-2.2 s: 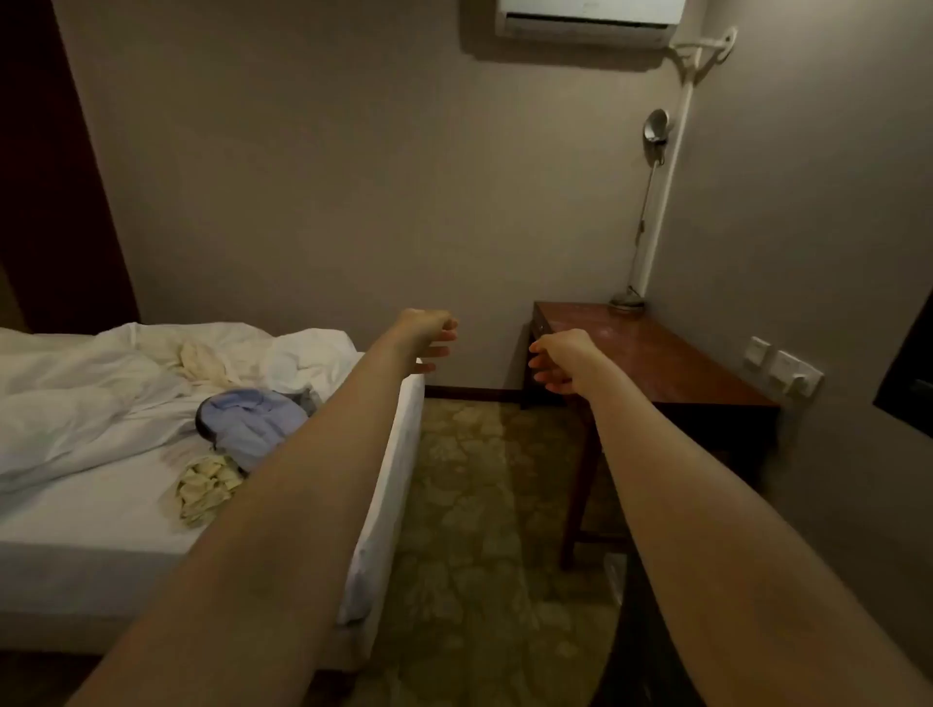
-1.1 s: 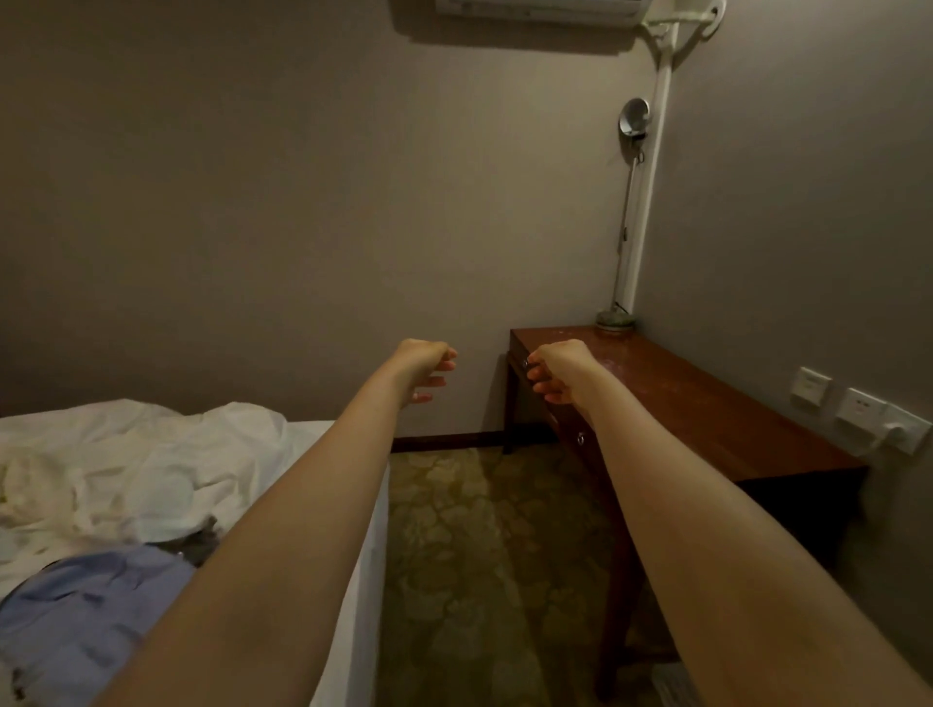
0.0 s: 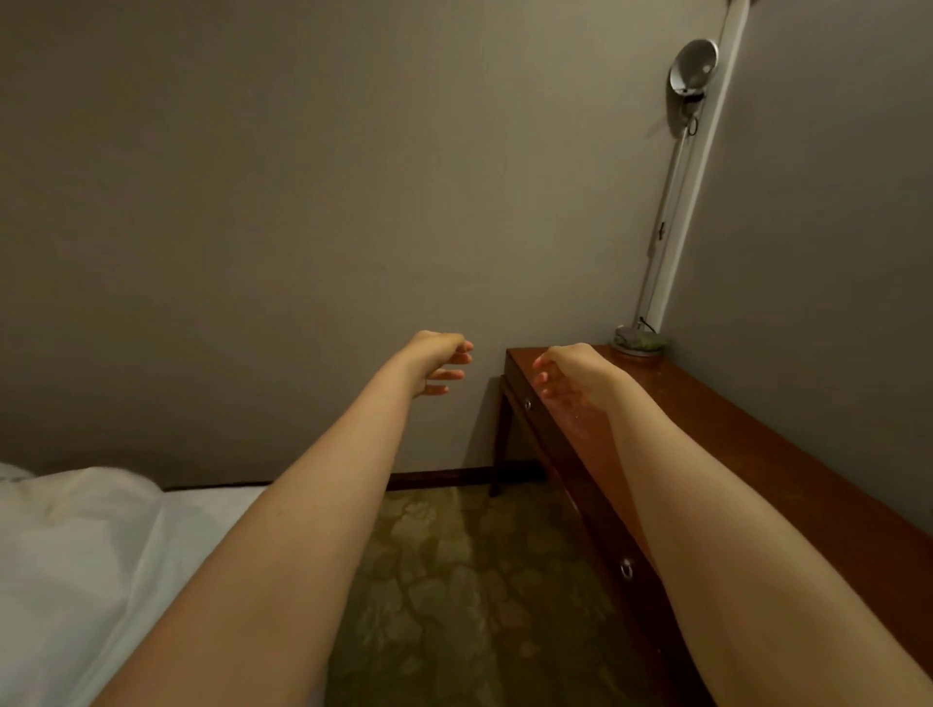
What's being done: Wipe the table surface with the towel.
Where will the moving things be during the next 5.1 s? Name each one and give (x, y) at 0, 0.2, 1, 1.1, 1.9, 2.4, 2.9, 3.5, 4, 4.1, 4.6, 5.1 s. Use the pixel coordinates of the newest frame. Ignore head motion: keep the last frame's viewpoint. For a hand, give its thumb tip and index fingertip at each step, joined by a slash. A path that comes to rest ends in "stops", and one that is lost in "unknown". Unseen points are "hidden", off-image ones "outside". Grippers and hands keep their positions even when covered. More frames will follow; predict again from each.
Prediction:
green and gray striped towel: (640, 340) (640, 340) (640, 340) (640, 340) (640, 340) (640, 340) (640, 340) (639, 341) (642, 349) (646, 351) (655, 369) (654, 378)
left hand: (466, 346)/(474, 348) (442, 303)/(447, 304) (481, 283)/(484, 283) (492, 279)/(495, 279) (541, 276)/(543, 277) (566, 292)/(568, 295) (603, 303)/(604, 303) (624, 323)/(621, 331) (631, 337)/(630, 331) (635, 336)/(634, 330) (647, 354)/(657, 345) (653, 363)/(669, 355)
right hand: (545, 361)/(534, 371) (507, 323)/(498, 329) (527, 300)/(522, 303) (536, 301)/(532, 303) (570, 297)/(566, 301) (592, 314)/(585, 314) (633, 324)/(627, 323) (642, 343)/(648, 345) (649, 344)/(662, 347) (655, 342)/(667, 343) (666, 357)/(677, 350) (661, 359)/(673, 359)

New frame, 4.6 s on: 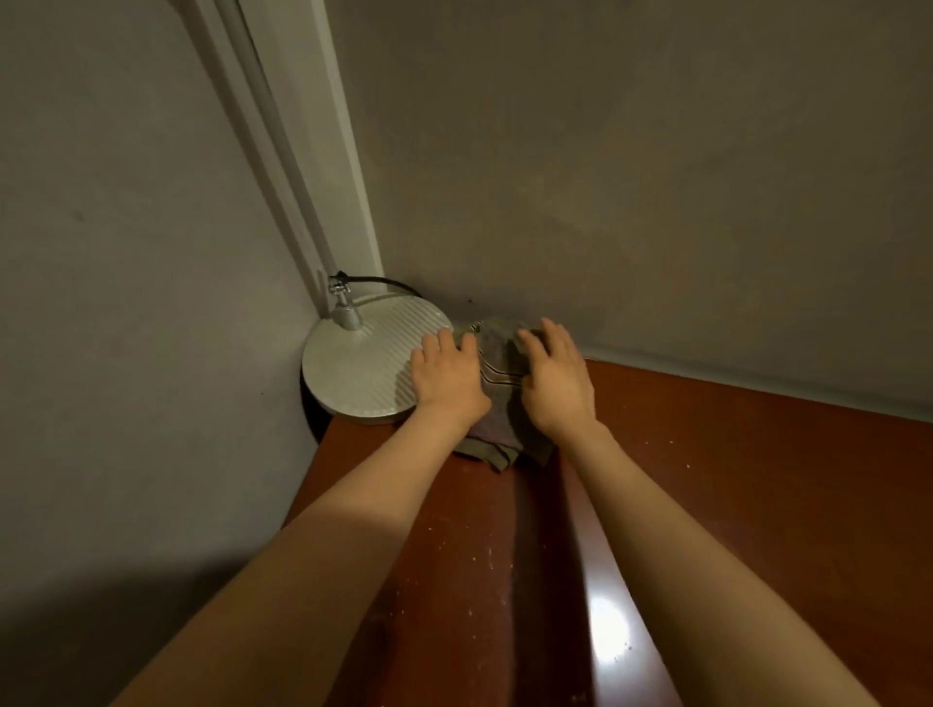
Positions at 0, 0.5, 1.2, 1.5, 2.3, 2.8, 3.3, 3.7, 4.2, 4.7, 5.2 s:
green and gray striped towel: (501, 394) (498, 401) (463, 454) (418, 493) (370, 504) (339, 586) outside outside outside outside outside
left hand: (478, 389)/(464, 337) (495, 390)/(496, 332) (459, 472)/(459, 399) (415, 513)/(404, 435) (350, 473)/(344, 428) (310, 572)/(308, 509) outside/(248, 654) outside outside outside outside
right hand: (537, 372)/(527, 322) (499, 362)/(503, 332) (462, 433)/(466, 395) (411, 468)/(410, 427) (360, 474)/(360, 435) (323, 575)/(326, 517) outside/(271, 649) outside outside outside outside

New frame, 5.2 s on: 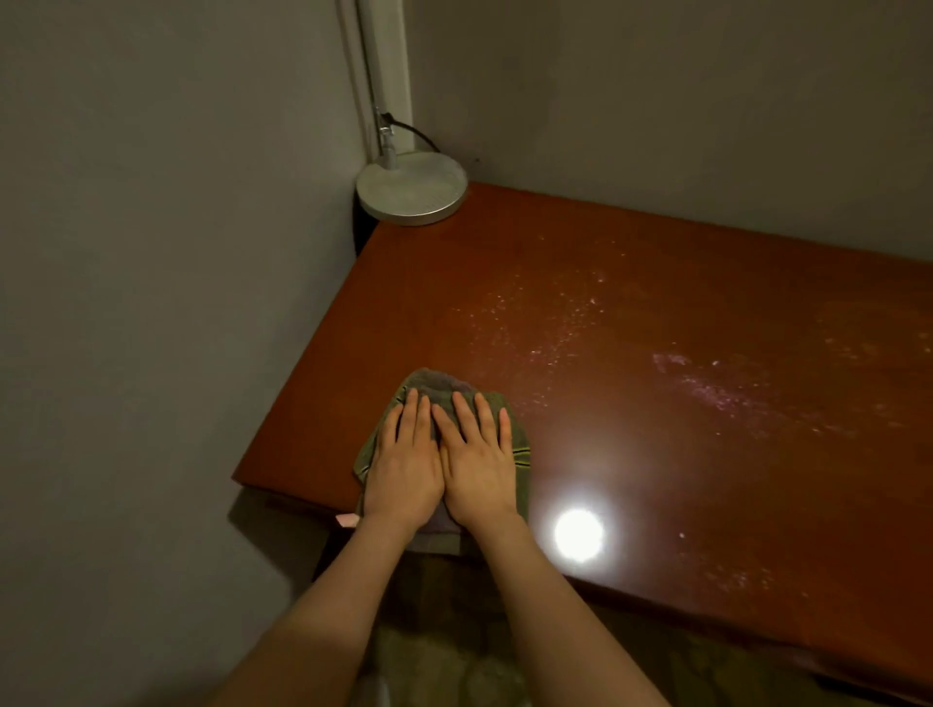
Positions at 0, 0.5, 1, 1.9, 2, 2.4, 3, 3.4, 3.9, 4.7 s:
green and gray striped towel: (443, 461) (458, 440) (470, 368) (510, 276) (515, 266) (537, 241) (538, 231) (540, 230) (565, 233) (714, 265)
left hand: (434, 438)/(419, 414) (453, 411)/(439, 380) (465, 342)/(456, 332) (510, 251)/(503, 249) (517, 236)/(513, 229) (545, 209)/(539, 193) (540, 203)/(534, 184) (541, 206)/(532, 188) (568, 203)/(557, 188) (724, 239)/(700, 222)
right hand: (441, 446)/(441, 427) (459, 419)/(456, 401) (471, 345)/(472, 331) (513, 247)/(516, 240) (519, 239)/(520, 231) (540, 217)/(544, 204) (543, 205)/(545, 188) (545, 204)/(545, 188) (570, 209)/(569, 191) (729, 239)/(726, 218)

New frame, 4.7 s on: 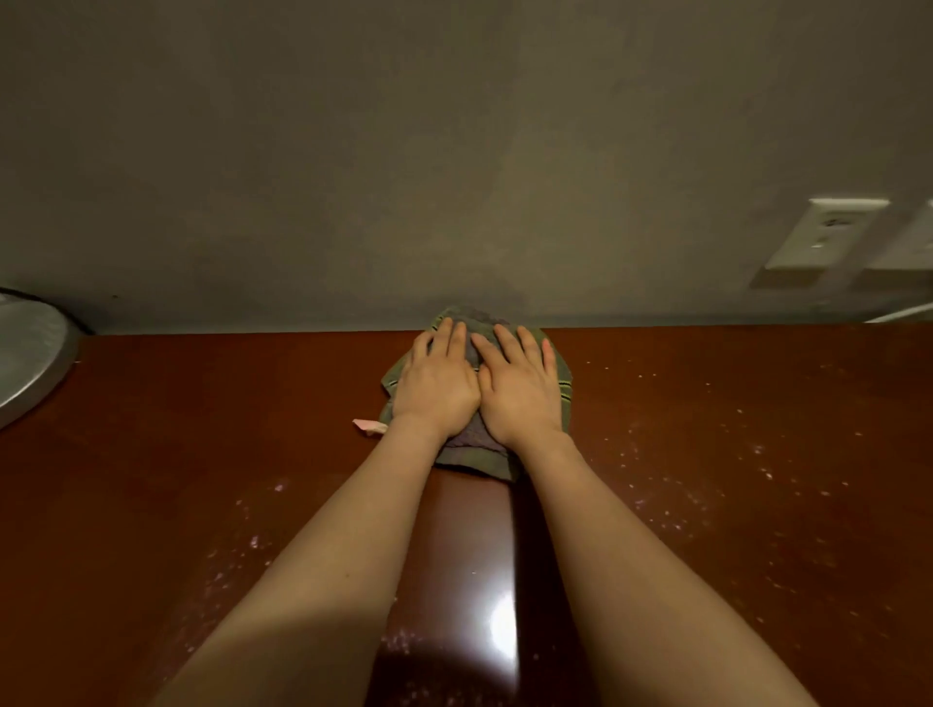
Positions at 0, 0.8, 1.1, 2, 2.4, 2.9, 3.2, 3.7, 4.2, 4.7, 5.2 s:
green and gray striped towel: (478, 394) (639, 426) (647, 432) (285, 493) (68, 608) (91, 618) (170, 563) (412, 532) (694, 551) (786, 581) (765, 549)
left hand: (472, 361)/(456, 326) (628, 387)/(603, 340) (630, 398)/(612, 369) (278, 423)/(241, 377) (42, 538)/(38, 488) (91, 557)/(102, 489) (162, 513)/(160, 453) (401, 483)/(395, 425) (691, 506)/(676, 444) (772, 537)/(709, 463) (782, 501)/(699, 445)
right hand: (480, 359)/(475, 325) (656, 392)/(673, 352) (669, 394)/(690, 367) (355, 421)/(378, 377) (113, 501)/(165, 460) (29, 609)/(129, 505) (123, 547)/(191, 467) (409, 507)/(425, 446) (704, 524)/(710, 472) (814, 558)/(910, 542) (832, 515)/(888, 473)

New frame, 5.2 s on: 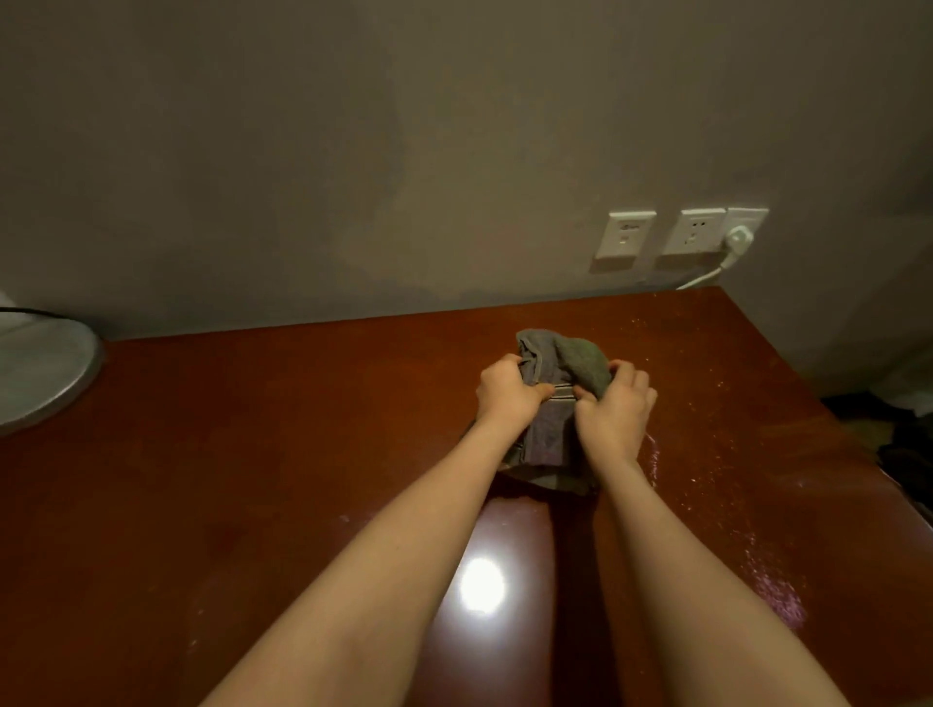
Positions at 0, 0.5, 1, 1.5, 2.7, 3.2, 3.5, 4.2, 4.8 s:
green and gray striped towel: (554, 411) (356, 451) (110, 599) (136, 616) (530, 534) (644, 527) (638, 535) (428, 566) outside
left hand: (553, 381)/(521, 362) (343, 413)/(308, 393) (86, 558)/(65, 568) (128, 579)/(115, 529) (521, 504)/(497, 463) (641, 507)/(614, 460) (622, 520)/(595, 500) (413, 550)/(381, 536) outside
right hand: (584, 388)/(612, 364) (386, 409)/(417, 374) (148, 534)/(189, 489) (98, 605)/(143, 530) (535, 513)/(527, 468) (656, 505)/(685, 463) (663, 512)/(680, 480) (456, 510)/(474, 466) outside

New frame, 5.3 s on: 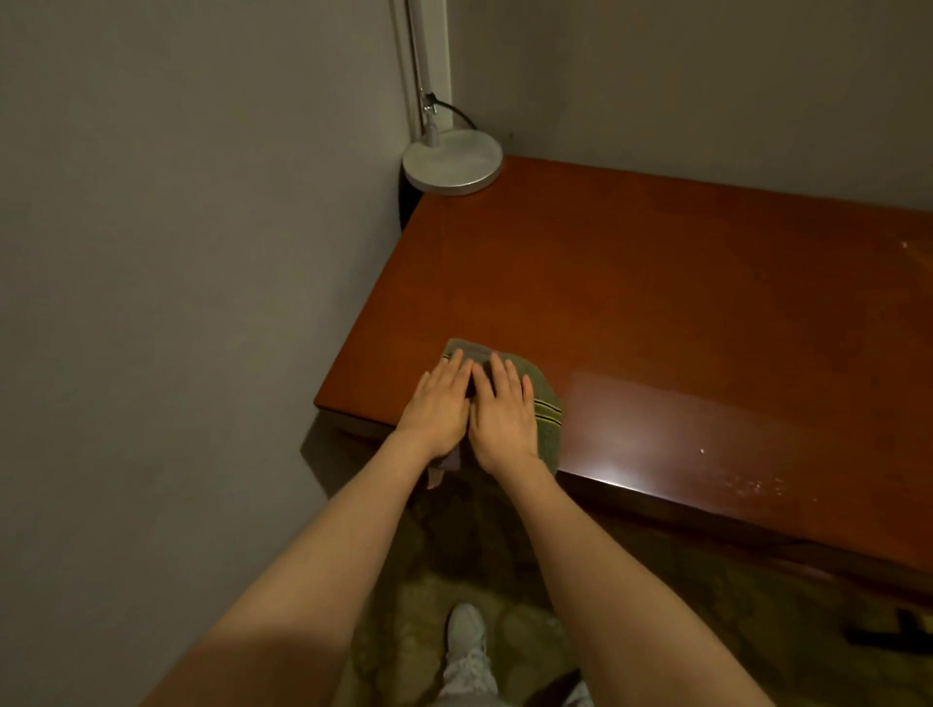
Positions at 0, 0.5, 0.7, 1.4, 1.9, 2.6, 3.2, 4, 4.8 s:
green and gray striped towel: (481, 408) (535, 415) (579, 425) (779, 460) (912, 476) outside outside (823, 371) outside
left hand: (471, 392)/(466, 351) (530, 400)/(520, 361) (575, 410)/(564, 369) (779, 434)/(756, 388) (910, 451)/(880, 403) outside outside (817, 336)/(804, 307) outside/(926, 358)
right hand: (474, 393)/(478, 355) (533, 404)/(535, 369) (578, 417)/(577, 379) (774, 441)/(763, 401) (915, 458)/(898, 418) outside outside (849, 340)/(857, 333) outside

